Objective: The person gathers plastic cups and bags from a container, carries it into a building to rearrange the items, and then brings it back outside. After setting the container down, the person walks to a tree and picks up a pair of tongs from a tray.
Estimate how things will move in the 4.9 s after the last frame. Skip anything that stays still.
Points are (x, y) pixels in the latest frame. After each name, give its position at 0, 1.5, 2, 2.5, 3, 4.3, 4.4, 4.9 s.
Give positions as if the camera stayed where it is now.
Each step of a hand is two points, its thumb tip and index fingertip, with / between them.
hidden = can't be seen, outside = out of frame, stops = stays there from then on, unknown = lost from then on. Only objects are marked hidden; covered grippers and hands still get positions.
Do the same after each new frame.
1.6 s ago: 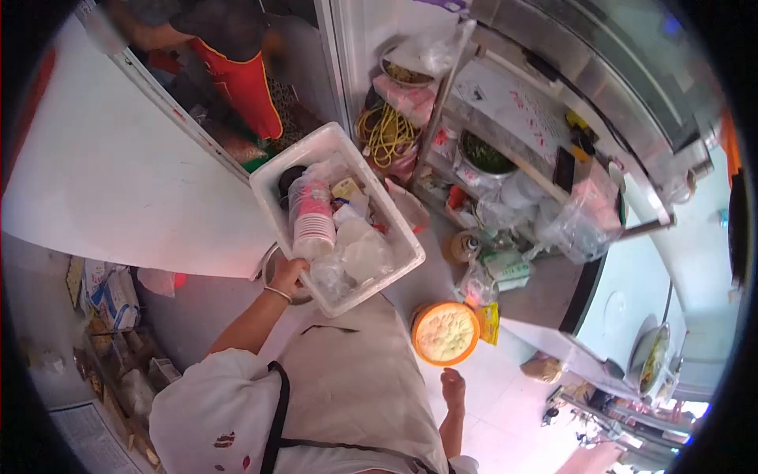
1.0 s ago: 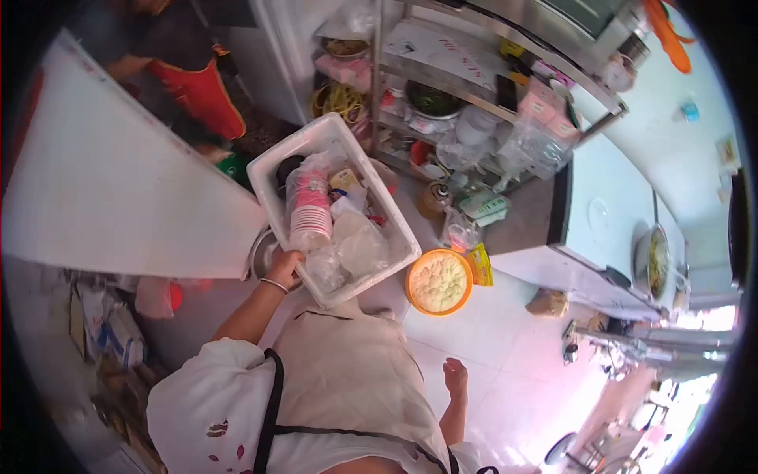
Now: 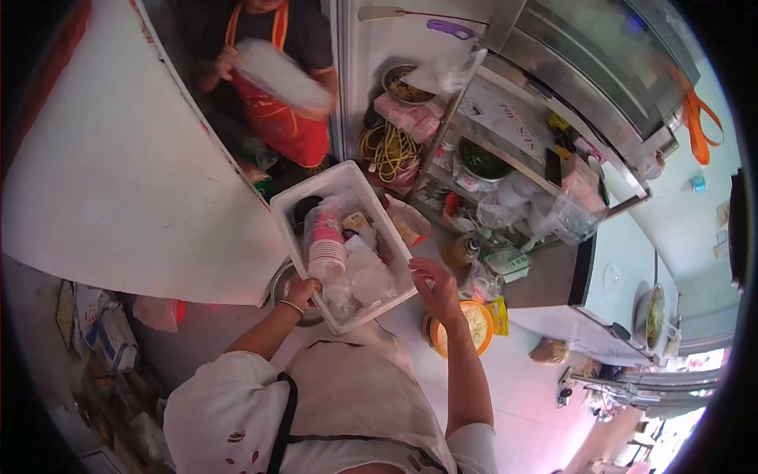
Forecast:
white foam box: (345, 246) (523, 373) (572, 448) (597, 467) (628, 448) (670, 423) (672, 421) (675, 410)
clear bag of plastic cups: (280, 77) (540, 430) (596, 466) (606, 463) (632, 446) (670, 422) (671, 421) (684, 412)
left hand: (318, 285)/(316, 272) (484, 390)/(493, 376) (567, 442)/(572, 437) (599, 457)/(599, 452) (627, 445)/(628, 441) (668, 420)/(668, 418) (669, 419)/(670, 416) (675, 408)/(675, 406)
right hand: (418, 276)/(416, 264) (552, 434)/(564, 426) (579, 472)/(591, 464) outside outside (668, 431)/(669, 430) (669, 430)/(670, 429) (680, 411)/(681, 410)

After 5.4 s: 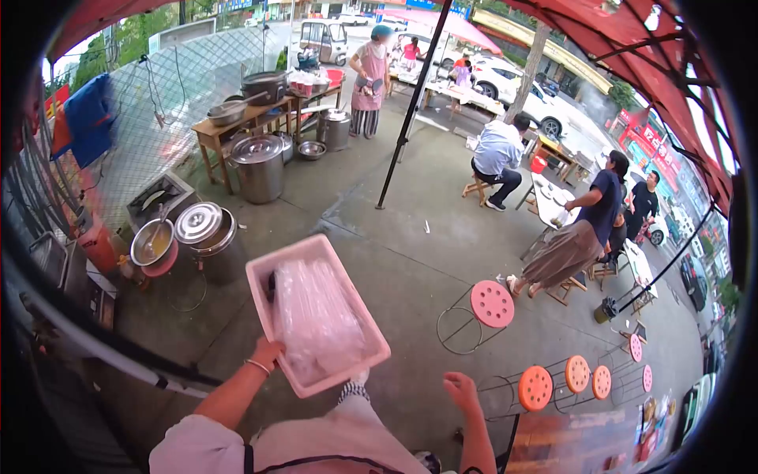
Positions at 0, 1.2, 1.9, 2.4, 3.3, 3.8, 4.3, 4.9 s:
white foam box: (317, 314) (345, 117) (362, 98) (370, 96) (364, 102) (339, 126) stops
clear bag of plastic cups: (317, 315) (346, 114) (363, 96) (372, 93) (365, 100) (342, 124) stops
left hand: (283, 347)/(280, 337) (335, 114)/(335, 116) (355, 94)/(353, 96) (365, 91)/(363, 94) (363, 100)/(360, 102) (342, 124)/(338, 126) (335, 102)/(334, 103) (373, 88)/(372, 89)
right hand: (443, 384)/(446, 375) (380, 111)/(380, 112) (386, 92)/(387, 94) (402, 81)/(404, 83) (411, 85)/(412, 83) (403, 116)/(404, 117) (402, 98)/(403, 100) (431, 103)/(432, 104)

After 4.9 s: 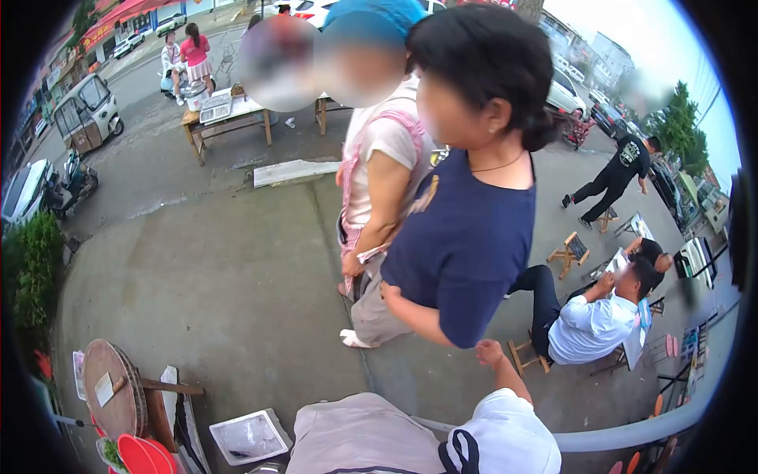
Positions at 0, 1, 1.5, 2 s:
left hand: (253, 420)/(252, 420) (440, 278)/(430, 282) (533, 159)/(530, 164) (514, 151)/(511, 154)
right hand: (476, 348)/(475, 346) (519, 192)/(516, 194) (551, 165)/(545, 169) (529, 109)/(527, 109)

